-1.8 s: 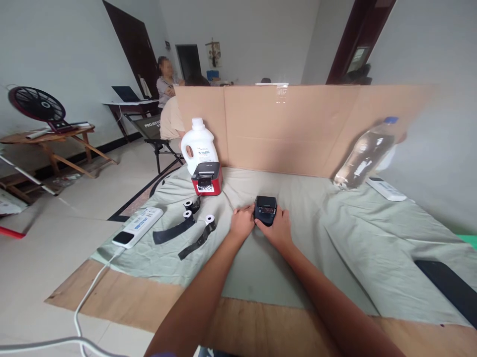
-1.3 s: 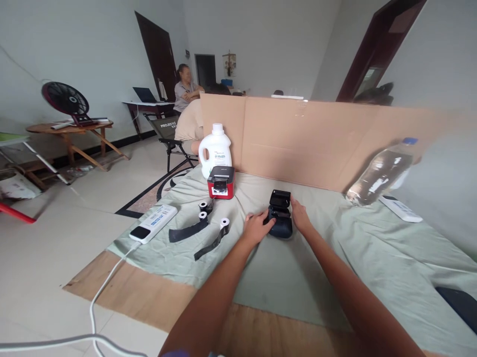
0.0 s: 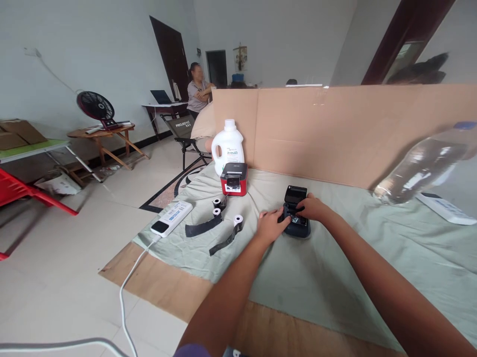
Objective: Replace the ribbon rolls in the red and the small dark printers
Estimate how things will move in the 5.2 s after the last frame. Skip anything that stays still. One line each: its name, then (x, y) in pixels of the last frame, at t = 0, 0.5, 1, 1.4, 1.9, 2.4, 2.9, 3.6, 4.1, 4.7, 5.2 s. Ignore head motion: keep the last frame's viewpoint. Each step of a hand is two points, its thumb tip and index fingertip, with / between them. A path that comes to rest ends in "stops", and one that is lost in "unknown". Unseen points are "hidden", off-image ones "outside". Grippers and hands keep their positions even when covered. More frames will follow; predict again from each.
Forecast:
thin black ribbon roll: (296, 211) (289, 193) (243, 202) stops
black ribbon roll with white core: (217, 203) (217, 203) (217, 203) (217, 203) (223, 197) (271, 199) (287, 207) (301, 199) (292, 213) (297, 222) hidden
right hand: (297, 214)/(295, 211) (290, 186)/(290, 181) (239, 202)/(238, 199) (223, 200)/(216, 198) (224, 199)/(218, 195) (277, 204)/(279, 196) (298, 213)/(292, 206) (313, 197)/(306, 196) (299, 208)/(294, 204) (302, 199)/(297, 198) (298, 212)/(297, 204)

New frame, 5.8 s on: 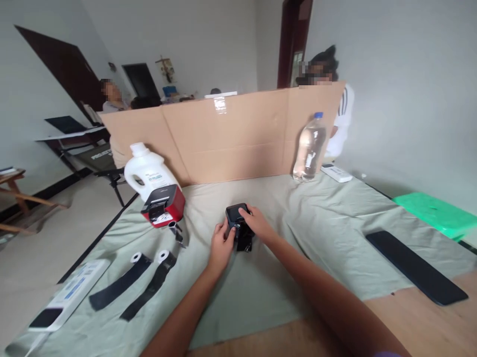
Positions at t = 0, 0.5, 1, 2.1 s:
small dark printer: (238, 220) (317, 190) stops
red printer with black lid: (165, 206) (165, 206) (165, 206) (169, 194)
left hand: (234, 225)/(232, 217) (316, 192)/(309, 186) (310, 194)/(305, 186) (146, 197)/(153, 193)

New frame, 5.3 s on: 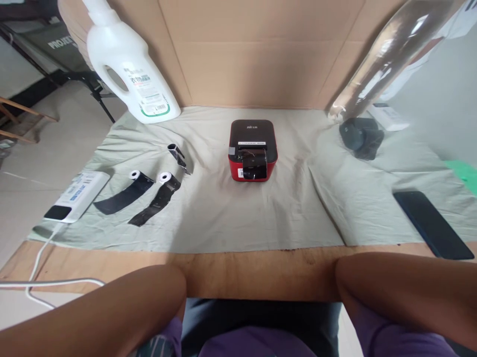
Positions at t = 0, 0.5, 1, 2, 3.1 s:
red printer with black lid: (253, 150) (253, 150) (251, 154) (260, 157) (265, 149)
black ribbon roll with white core: hidden hidden hidden (255, 149) (152, 134)

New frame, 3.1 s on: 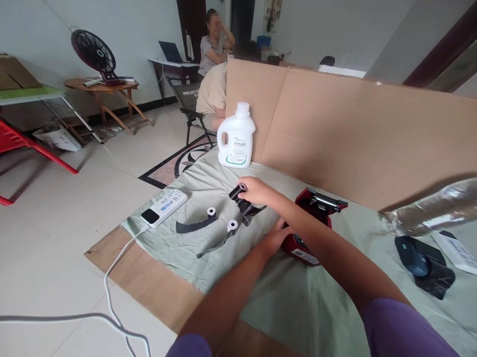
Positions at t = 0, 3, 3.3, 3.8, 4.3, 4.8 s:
black ribbon roll with white core: (239, 191) (231, 206) stops
black ribbon roll with long tail: (233, 228) (320, 232) (305, 230) (317, 230) hidden hidden
left hand: (298, 229)/(300, 216) (294, 224)/(296, 214) (298, 233)/(300, 219) (307, 248)/(311, 233) (309, 256)/(314, 258) (297, 235)/(300, 224)
right hand: (241, 195)/(238, 191) (323, 229)/(315, 225) (312, 223)/(304, 220) (332, 219)/(327, 227) (342, 230)/(338, 231) (334, 240)/(338, 223)

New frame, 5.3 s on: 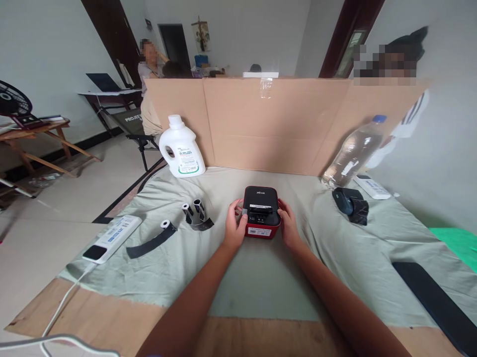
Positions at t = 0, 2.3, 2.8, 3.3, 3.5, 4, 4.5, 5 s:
small dark printer: (348, 203) (348, 203) (350, 201) (299, 198) (268, 201) (263, 214) (269, 216) (269, 215)
red printer with black lid: (261, 211) (192, 181) stops
left hand: (244, 214)/(242, 201) (174, 173)/(163, 165) (267, 259)/(272, 241) (273, 276)/(280, 255) (278, 295)/(288, 270) (277, 293)/(287, 273) (256, 225)/(261, 226) (256, 211)/(257, 206)
right hand: (279, 210)/(278, 200) (244, 212)/(246, 201) (343, 207)/(362, 200) (292, 208)/(315, 188) (263, 212)/(281, 188) (256, 223)/(281, 200) (282, 206)/(278, 200) (279, 207)/(279, 196)

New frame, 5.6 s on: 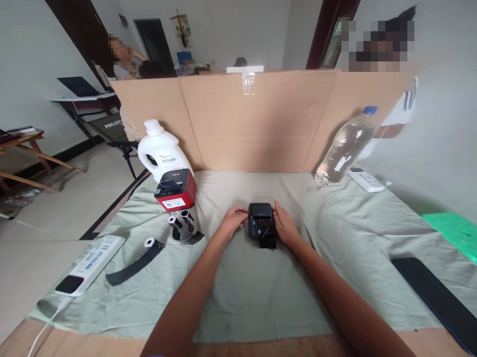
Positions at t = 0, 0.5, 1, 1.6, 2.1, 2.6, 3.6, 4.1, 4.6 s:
black ribbon roll with white core: hidden hidden (261, 216) (260, 213) (259, 206) (205, 230) (148, 255) (158, 238) (159, 231)
left hand: (250, 216)/(248, 214) (245, 216)/(250, 212) (246, 213)/(249, 202) (259, 209)/(260, 209) (258, 211)/(259, 206) (199, 226)/(206, 222) (150, 240)/(146, 251) (158, 217)/(148, 230) (162, 212)/(152, 219)

